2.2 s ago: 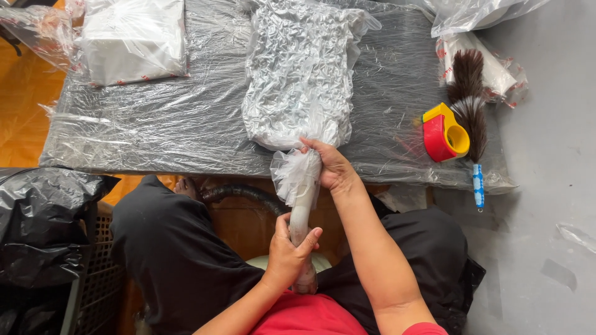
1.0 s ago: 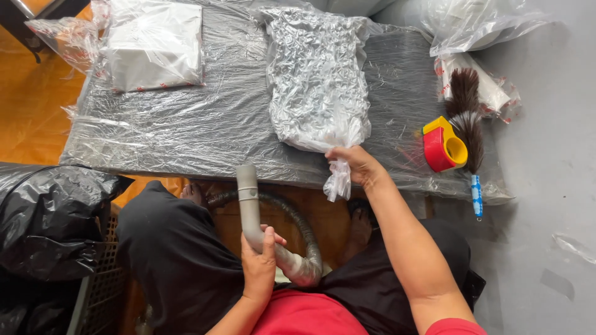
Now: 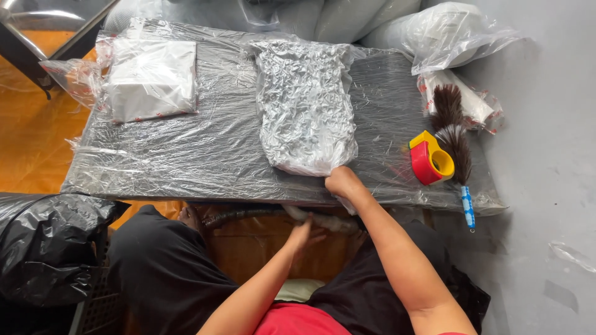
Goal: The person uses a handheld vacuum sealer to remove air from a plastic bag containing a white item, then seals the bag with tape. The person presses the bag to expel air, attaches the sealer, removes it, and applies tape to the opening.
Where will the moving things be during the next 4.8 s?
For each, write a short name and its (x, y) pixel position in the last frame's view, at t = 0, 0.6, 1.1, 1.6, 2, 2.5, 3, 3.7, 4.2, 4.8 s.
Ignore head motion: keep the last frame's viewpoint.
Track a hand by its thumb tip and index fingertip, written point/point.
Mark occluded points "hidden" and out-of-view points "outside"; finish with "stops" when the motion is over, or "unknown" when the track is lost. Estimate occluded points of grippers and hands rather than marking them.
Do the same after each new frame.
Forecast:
clear plastic bag with white item: (306, 106) (306, 105) (306, 118) (290, 75) (280, 113) (282, 112) (290, 126) (280, 154) (281, 149) (289, 126)
grey vacuum hose with nozzle: (303, 216) (161, 281) stops
left hand: (313, 212)/(309, 218) (315, 211)/(316, 214) (260, 138)/(267, 156) (318, 111)/(290, 99) (325, 181)/(332, 147) (323, 187)/(334, 159) (200, 253)/(202, 243) outside outside (127, 320)/outside
right hand: (330, 180)/(336, 182) (332, 178)/(337, 182) (333, 195)/(338, 199) (313, 179)/(327, 183) (286, 188)/(296, 195) (287, 205)/(300, 210) (291, 202)/(306, 207) (291, 197)/(310, 201) (292, 198)/(310, 201) (290, 202)/(308, 209)

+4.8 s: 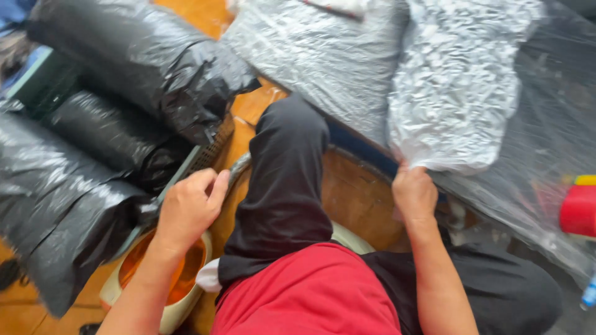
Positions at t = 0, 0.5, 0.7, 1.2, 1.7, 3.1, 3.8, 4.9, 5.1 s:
clear plastic bag with white item: (456, 84) (460, 72) (469, 69) outside (462, 48) (467, 62) (472, 57) (476, 56) (477, 58)
left hand: (232, 184)/(216, 202) (423, 91)/(386, 95) (450, 76)/(410, 80) (580, 124)/(589, 47) (465, 144)/(489, 111) (431, 159)/(423, 158) (436, 154)/(429, 156) (431, 159)/(433, 159) (432, 157)/(424, 156)
right hand: (404, 164)/(413, 180) (411, 167)/(420, 181) (415, 160)/(421, 177) (478, 127)/(464, 147) (436, 152)/(424, 160) (421, 169)/(428, 169) (414, 164)/(424, 162) (421, 182)/(439, 162) (427, 181)/(439, 161)

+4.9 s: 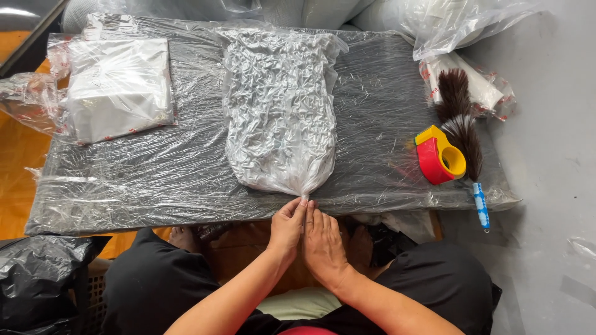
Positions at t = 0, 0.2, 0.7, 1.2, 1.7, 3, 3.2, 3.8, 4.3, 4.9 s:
clear plastic bag with white item: (280, 108) (281, 110) (280, 114) (281, 115) (282, 114) (285, 112) (284, 112) (280, 117) stops
red and yellow tape dispenser: (439, 156) (439, 156) (439, 156) (439, 156) (439, 156) (439, 156) (439, 156) (436, 143) (396, 203) (339, 227)
left hand: (306, 201)/(309, 198) (304, 200)/(301, 200) (303, 208)/(304, 206) (300, 209)/(304, 209) (298, 206)/(303, 212) (298, 206)/(305, 216) stops
right hand: (311, 226)/(312, 202) (314, 224)/(310, 203) (299, 239)/(304, 213) (313, 216)/(310, 213) (302, 196)/(304, 210) (302, 197)/(302, 205) (360, 177)/(364, 174) (433, 156)/(444, 155) (426, 194)/(413, 205) (353, 226)/(344, 222)

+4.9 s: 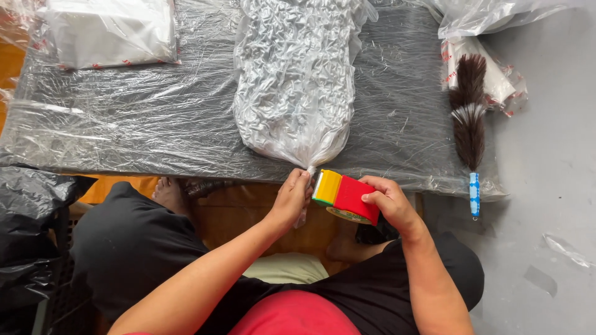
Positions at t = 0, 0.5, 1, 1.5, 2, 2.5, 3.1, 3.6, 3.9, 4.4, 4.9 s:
red and yellow tape dispenser: (346, 197) (340, 187) (342, 188) (344, 186) (346, 187) (344, 187) (346, 188) (342, 191) (345, 193) (364, 207) (375, 213)
right hand: (361, 198)/(352, 193) (356, 187)/(349, 184) (356, 184)/(349, 184) (356, 185)/(352, 186) (359, 184)/(355, 188) (360, 187)/(356, 190) (358, 189)/(354, 191) (349, 195)/(349, 194) (351, 196)/(354, 198) (371, 209)/(373, 210) (381, 215)/(381, 217)

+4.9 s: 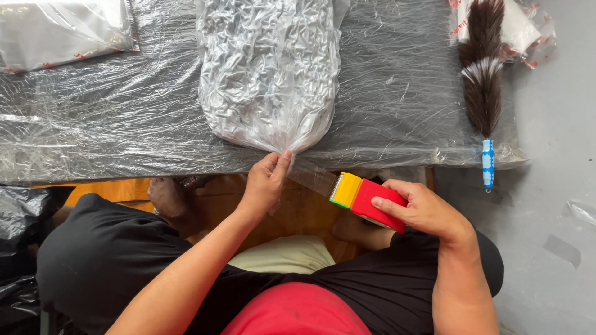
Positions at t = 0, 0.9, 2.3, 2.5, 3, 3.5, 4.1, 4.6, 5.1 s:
red and yellow tape dispenser: (368, 202) (358, 205) (356, 208) (356, 208) (347, 211) (341, 222) (408, 158) (453, 105) (443, 123)
left hand: (287, 154)/(292, 174) (286, 157)/(289, 172) (288, 158)/(288, 174) (288, 159)/(288, 174) (293, 165)/(291, 179) (298, 168)/(290, 182) (292, 168)/(290, 183) stops
right hand: (375, 203)/(377, 204) (364, 204)/(369, 208) (362, 205)/(368, 209) (361, 205)/(367, 209) (345, 205)/(357, 210) (327, 212)/(343, 210) (413, 166)/(414, 158) (437, 121)/(457, 117) (348, 149)/(347, 147)

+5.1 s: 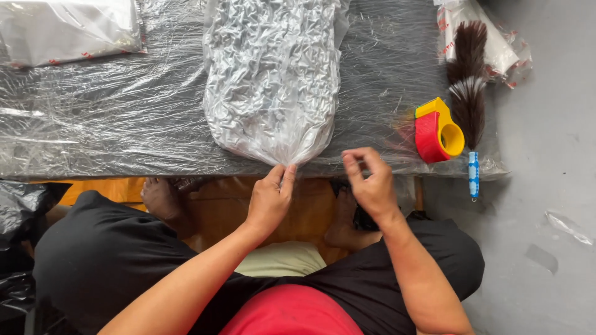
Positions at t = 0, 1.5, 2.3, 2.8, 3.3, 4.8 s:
clear plastic bag with white item: (272, 76) (269, 82) (266, 86) (266, 88) (264, 91) (261, 96)
strip of clear tape: hidden (282, 197) (272, 203) (261, 200) (252, 198) (236, 205)
left hand: (291, 170)/(292, 184) (267, 181)/(273, 193) (264, 187)/(269, 195) (256, 198)/(259, 205) (252, 209)/(258, 214) (254, 213)/(254, 212)
right hand: (349, 155)/(347, 153) (291, 193)/(288, 196) (272, 199)/(268, 191) (265, 197)/(263, 192) (243, 200)/(240, 194) (241, 220)/(241, 220)

